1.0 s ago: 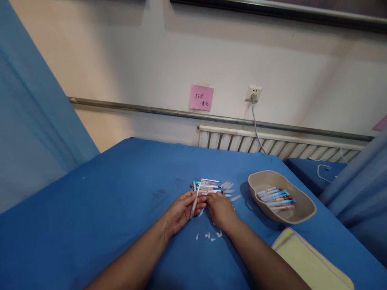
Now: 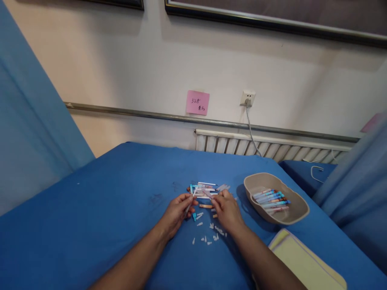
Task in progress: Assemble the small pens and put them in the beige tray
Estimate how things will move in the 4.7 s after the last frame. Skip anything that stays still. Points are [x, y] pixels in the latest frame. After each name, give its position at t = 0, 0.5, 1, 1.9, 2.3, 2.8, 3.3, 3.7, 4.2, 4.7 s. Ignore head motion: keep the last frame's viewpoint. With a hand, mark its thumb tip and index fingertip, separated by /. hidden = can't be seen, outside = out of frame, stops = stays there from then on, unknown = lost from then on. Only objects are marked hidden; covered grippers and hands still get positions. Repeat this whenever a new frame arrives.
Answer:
thin white pen refill: [190, 202] [206, 207] [200, 213] [200, 218] hidden hidden hidden hidden hidden hidden
pale pink pen barrel: [209, 195] [223, 195] [216, 201] [213, 206] [212, 206] [203, 216] [200, 210] [203, 212] [198, 207] [200, 208]
left hand: [195, 197]/[194, 198] [207, 208]/[205, 212] [203, 202]/[207, 207] [205, 204]/[209, 213] [207, 207]/[205, 217] [202, 212]/[202, 215] [197, 197]/[191, 210] [199, 201]/[191, 209] [202, 209]/[196, 206] [201, 210]/[197, 205]
right hand: [213, 200]/[210, 201] [216, 196]/[217, 201] [208, 207]/[211, 207] [205, 215]/[206, 211] [208, 210]/[208, 200] [206, 218]/[204, 217] [206, 214]/[202, 212] [206, 215]/[203, 214] [206, 212]/[203, 212] [208, 211]/[205, 211]

